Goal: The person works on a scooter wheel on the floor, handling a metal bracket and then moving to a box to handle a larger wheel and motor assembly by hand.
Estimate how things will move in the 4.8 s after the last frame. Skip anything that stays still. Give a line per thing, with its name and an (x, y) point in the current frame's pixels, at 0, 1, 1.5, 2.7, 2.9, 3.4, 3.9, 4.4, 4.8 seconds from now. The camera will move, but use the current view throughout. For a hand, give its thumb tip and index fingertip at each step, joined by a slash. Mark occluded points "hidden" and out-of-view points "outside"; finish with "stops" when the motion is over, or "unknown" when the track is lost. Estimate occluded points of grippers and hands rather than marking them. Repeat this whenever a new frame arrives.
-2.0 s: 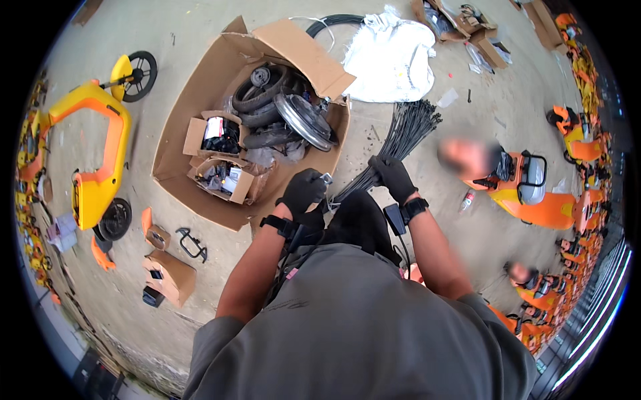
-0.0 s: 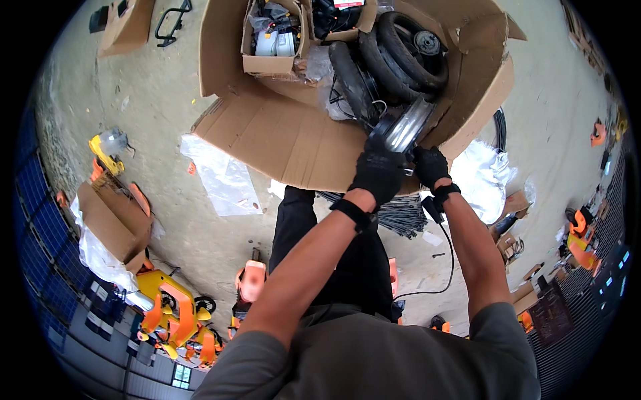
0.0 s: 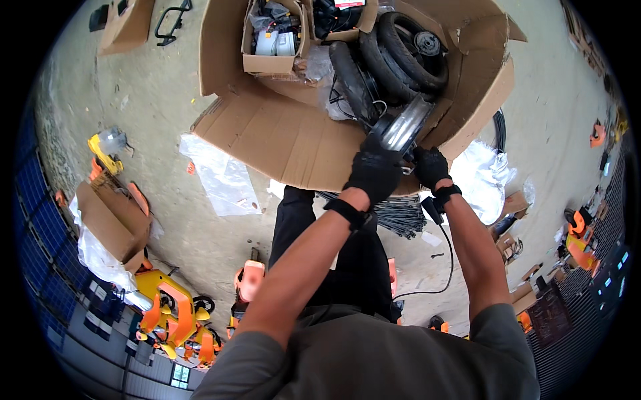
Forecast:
black hub motor wheel with silver rim: (403, 129) (361, 110) stops
long slotted metal bracket: (408, 170) (387, 127) stops
left hand: (397, 162)/(397, 158) (332, 97)/(329, 88) (335, 95)/(331, 86) stops
right hand: (417, 160)/(414, 155) (393, 133)/(399, 120) (397, 127)/(404, 122) (403, 128)/(404, 122) (402, 124)/(406, 117) (396, 124)/(404, 117) (399, 123)/(406, 120) stops

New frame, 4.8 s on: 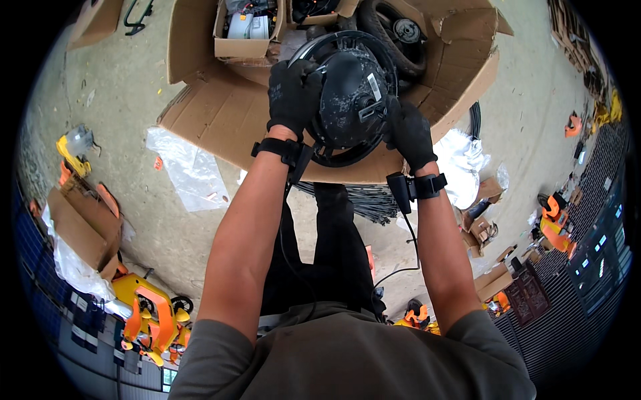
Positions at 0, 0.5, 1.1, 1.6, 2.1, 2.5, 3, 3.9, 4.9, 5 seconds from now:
right hand: (385, 109)/(391, 108) (385, 108)/(392, 110) (381, 107)/(389, 106) (382, 108)/(389, 105) (379, 107)/(392, 103) (381, 111)/(389, 104) (380, 108)/(390, 105) (385, 113)/(387, 106) (332, 73)/(330, 64) (336, 72)/(336, 64)

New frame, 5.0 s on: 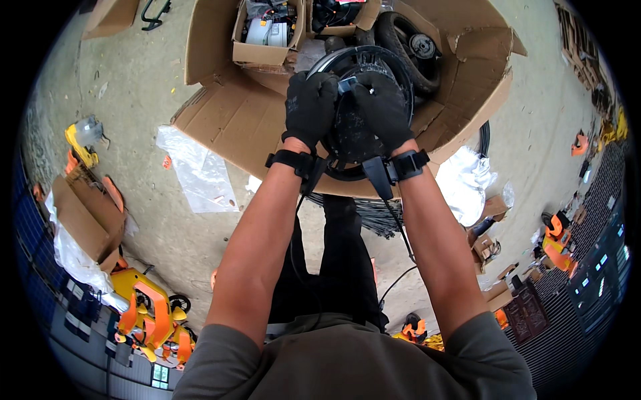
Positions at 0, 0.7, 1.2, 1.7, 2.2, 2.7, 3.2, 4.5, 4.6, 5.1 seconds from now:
small silver axle plate: (347, 85) (404, 133) (400, 131) (398, 130) (396, 129) (397, 130) (398, 129) (399, 125) (397, 125) (391, 122)
right hand: (356, 87)/(356, 79) (410, 139)/(408, 133) (406, 137)/(405, 125) (408, 134)/(403, 120) (404, 140)/(401, 122) (403, 142)/(402, 124) (403, 140)/(402, 127) (395, 138)/(405, 126) (395, 140)/(404, 128) (388, 135)/(397, 123)

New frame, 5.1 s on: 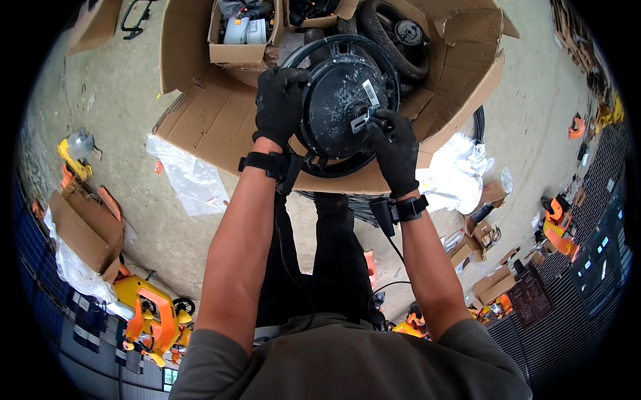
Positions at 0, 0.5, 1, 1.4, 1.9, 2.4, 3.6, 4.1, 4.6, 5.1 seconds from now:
silver axle nut: hidden (397, 130) (390, 131) (386, 124) stops
right hand: (372, 128)/(381, 115) (391, 136)/(393, 124) (386, 138)/(390, 124) (382, 135)/(388, 119) stops

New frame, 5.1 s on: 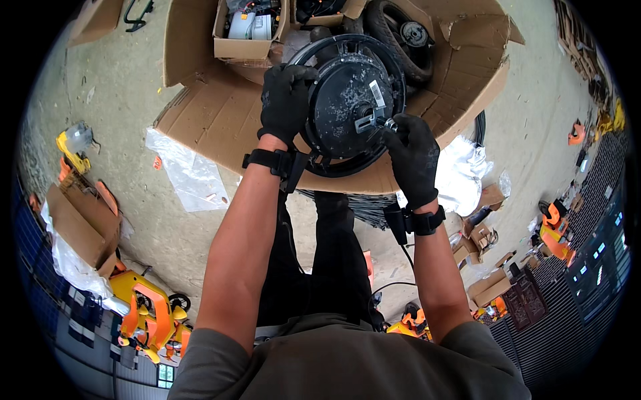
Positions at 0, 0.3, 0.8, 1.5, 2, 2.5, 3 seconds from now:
right hand: (387, 133)/(397, 120) (385, 135)/(397, 120) (385, 131)/(396, 121) (383, 130)/(394, 119) (388, 149)/(389, 134) (390, 147)/(390, 131) (388, 145)/(388, 127)

